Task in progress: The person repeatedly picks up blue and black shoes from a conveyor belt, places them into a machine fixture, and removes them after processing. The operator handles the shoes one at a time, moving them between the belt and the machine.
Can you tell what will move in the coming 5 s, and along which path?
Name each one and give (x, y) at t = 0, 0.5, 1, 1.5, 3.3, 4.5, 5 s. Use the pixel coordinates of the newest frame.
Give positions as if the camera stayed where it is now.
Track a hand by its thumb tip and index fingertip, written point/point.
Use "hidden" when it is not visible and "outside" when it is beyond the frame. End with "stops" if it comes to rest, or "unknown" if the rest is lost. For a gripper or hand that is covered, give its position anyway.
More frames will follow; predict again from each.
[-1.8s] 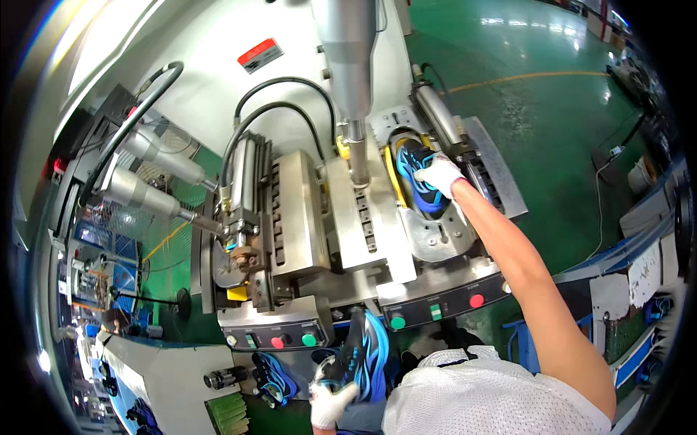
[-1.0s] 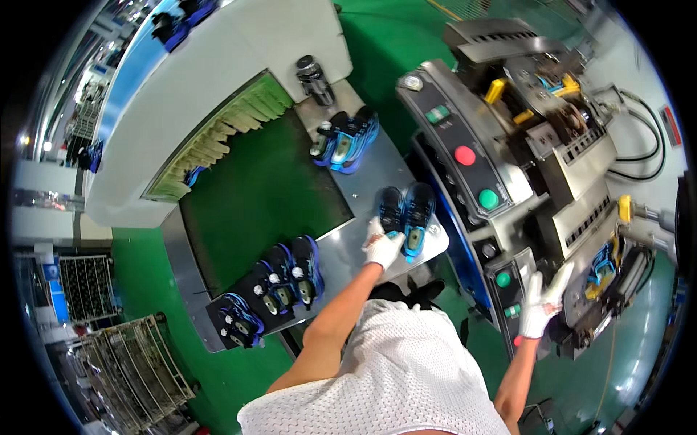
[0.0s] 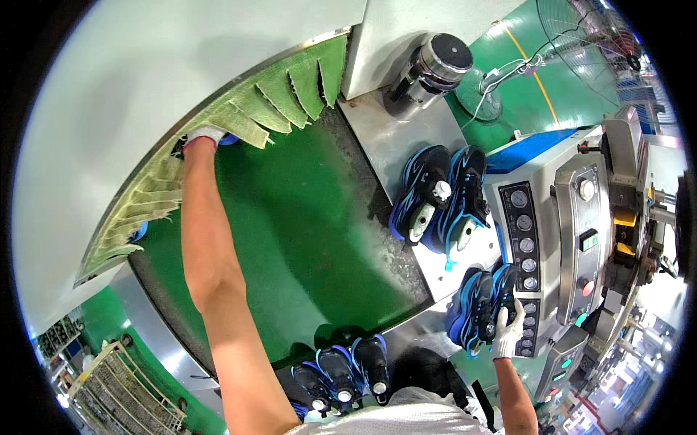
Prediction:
black and blue sneaker: (473, 310) (473, 310) (473, 310) (473, 310) (473, 310) (472, 303) (513, 392)
black and blue sneaker: (648, 220) (648, 220) (648, 220) (648, 220) (405, 329) (407, 331) (509, 370)
black and blue sneaker: (218, 139) (287, 187) (434, 351) (595, 349) (590, 180) (640, 217) hidden
left hand: (222, 108)/(212, 107) (287, 219)/(256, 194) (403, 376)/(396, 347) (616, 361)/(623, 310) (410, 352)/(380, 344) (415, 353)/(370, 336) (493, 390)/(487, 363)
right hand: (506, 310)/(518, 300) (500, 305)/(515, 297) (508, 363)/(504, 331) (575, 373)/(576, 351) (600, 168)/(598, 173) (468, 316)/(491, 298) (513, 403)/(513, 385)

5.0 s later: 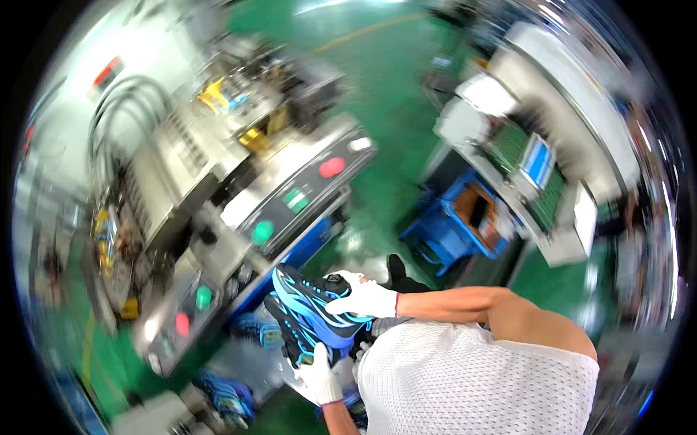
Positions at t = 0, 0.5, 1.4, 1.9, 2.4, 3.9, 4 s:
black and blue sneaker: (231, 93) (231, 93) (231, 93) hidden hidden (247, 111) (242, 123)
black and blue sneaker: (321, 307) (549, 191) (563, 160) stops
black and blue sneaker: (296, 330) (493, 161) (524, 119) stops
black and blue sneaker: outside outside outside outside outside (360, 157) (373, 160)
left hand: (319, 344)/(301, 349) (487, 184)/(457, 160) (314, 314)/(304, 313) outside outside (251, 115)/(227, 123) (250, 121)/(226, 129)
right hand: (329, 312)/(328, 284) (546, 201)/(555, 201) (407, 234)/(400, 219) (282, 309)/(274, 285) (269, 312)/(259, 293) (383, 178)/(384, 186) (396, 181)/(398, 190)

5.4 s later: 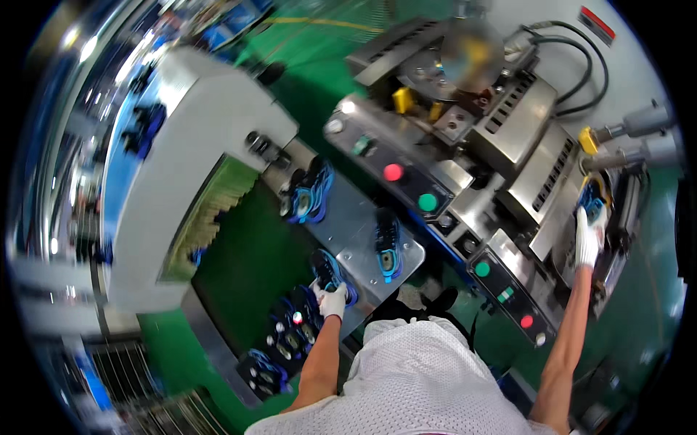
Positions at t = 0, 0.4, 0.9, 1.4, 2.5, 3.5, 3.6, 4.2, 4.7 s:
black and blue sneaker: (332, 276) (328, 277) (314, 273) (445, 333) outside stops
black and blue sneaker: (388, 244) (388, 244) (388, 251) (456, 358) outside hidden hidden hidden hidden
black and blue sneaker: hidden hidden hidden hidden hidden (223, 205) (224, 207) (259, 257) (344, 281)
left hand: (341, 286)/(317, 282) (350, 293)/(329, 286) (326, 287)/(308, 282) (421, 342)/(401, 298) (474, 394)/(486, 386) (225, 203)/(222, 203) (225, 201)/(222, 203) (263, 261)/(253, 255) (330, 279)/(336, 251)
right hand: (574, 207)/(590, 203) (465, 270)/(481, 239) (392, 267)/(406, 259) (439, 366)/(435, 371) outside (432, 331)/(449, 318) (434, 332)/(452, 320) (388, 310)/(404, 299) (365, 281)/(358, 271)

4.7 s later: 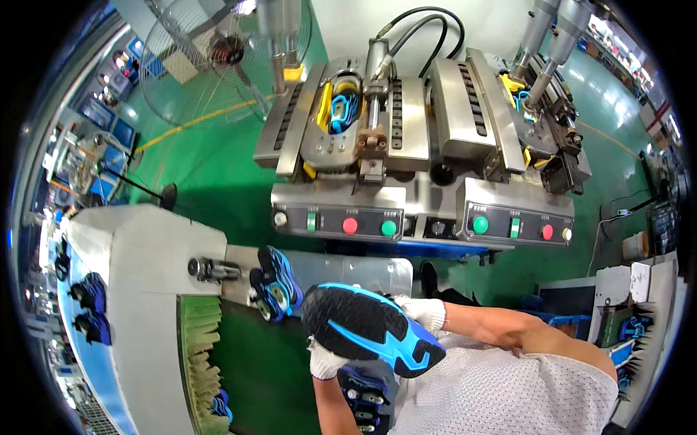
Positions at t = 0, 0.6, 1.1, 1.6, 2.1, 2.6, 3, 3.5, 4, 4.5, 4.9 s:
black and blue sneaker: (343, 109) (333, 116) (334, 103) (323, 292) (347, 354) (342, 341) (352, 350) stops
black and blue sneaker: (370, 328) (501, 191) (483, 187) (330, 116) (349, 116) (336, 98) stops
black and blue sneaker: (221, 405) (221, 405) (221, 405) (221, 405) (221, 405) (221, 405) (221, 405) (220, 399) (255, 405) (327, 358) (531, 267)
left hand: (356, 336)/(342, 310) (342, 112)/(322, 97) (332, 104)/(309, 88) (330, 303)/(301, 298) (366, 351)/(344, 366) (364, 340)/(347, 352) (314, 372)/(298, 376) (216, 401)/(215, 410) (255, 394)/(258, 396) (332, 339)/(331, 337) (514, 262)/(522, 247)
right hand: (386, 315)/(372, 312) (529, 227)/(492, 200) (501, 217)/(484, 203) (337, 106)/(334, 104) (333, 109)/(341, 109) (345, 170)/(339, 140) (397, 227)/(383, 197) (485, 235)/(475, 213) (441, 281)/(436, 259) (354, 357)/(340, 329) (477, 284)/(485, 263)

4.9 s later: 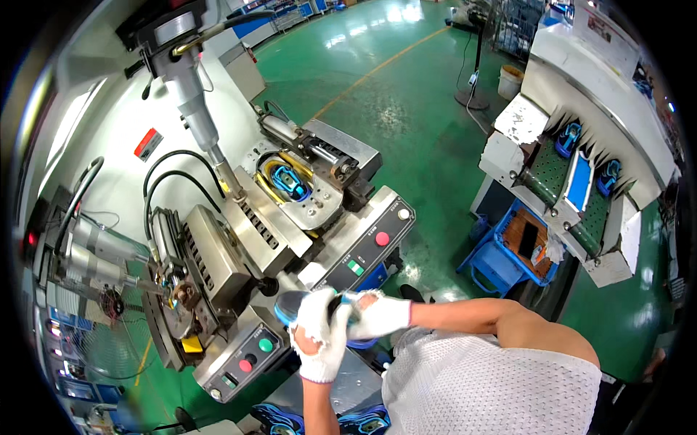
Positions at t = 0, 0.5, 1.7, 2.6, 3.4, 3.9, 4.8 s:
black and blue sneaker: (365, 421) (365, 421) (365, 421) (365, 421) (347, 386) (479, 278) (610, 203)
black and blue sneaker: (289, 182) (276, 199) (336, 384) (355, 421) (350, 411) (438, 284) (560, 153)
black and blue sneaker: (327, 315) (418, 213) (300, 178) (283, 159) stops
left hand: (333, 308)/(325, 295) (284, 192)/(271, 200) (353, 387)/(336, 404) (376, 400)/(375, 420) (372, 412)/(369, 423) (437, 317)/(412, 310) (495, 245)/(486, 232)
right hand: (348, 331)/(348, 305) (433, 242)/(433, 245) (292, 181)/(302, 174) (333, 291)/(302, 278) (361, 382)/(370, 370) (477, 294)/(488, 294) (540, 200)/(545, 183)

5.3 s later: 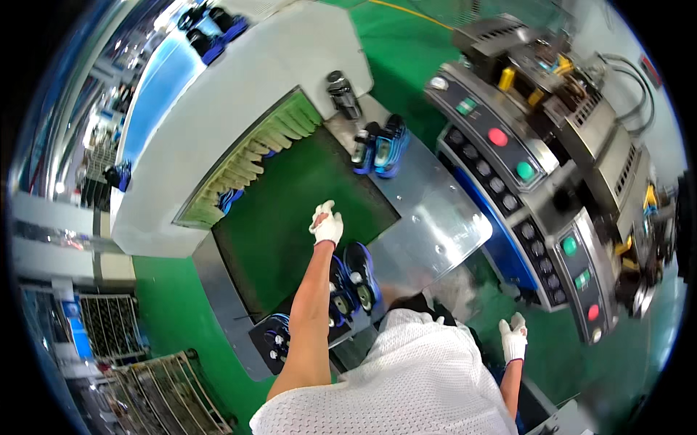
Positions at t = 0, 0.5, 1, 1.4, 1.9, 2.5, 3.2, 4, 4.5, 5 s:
black and blue sneaker: (558, 67) (558, 67) (558, 67) (558, 67) (558, 67) (534, 78) (448, 122) (381, 236) (395, 250) (395, 250)
black and blue sneaker: (269, 153) (271, 136) (280, 149) (340, 190) (539, 155) (625, 197) (537, 67) (535, 83) (525, 70) (525, 70)
left hand: (341, 216)/(336, 205) (275, 147)/(270, 142) (288, 157)/(275, 150) (340, 216)/(328, 207) (508, 156)/(491, 125) (532, 88)/(523, 67) (439, 138)/(425, 115) (399, 249)/(377, 247) (344, 232)/(327, 223) (221, 204)/(214, 204)
right hand: (504, 324)/(518, 314) (499, 329)/(511, 318) (486, 316)/(498, 312) (451, 259)/(460, 250) (519, 212)/(495, 188) (607, 244)/(597, 224) (543, 73)/(542, 72) (527, 68)/(531, 70) (507, 196)/(519, 159) (528, 289)/(546, 276)

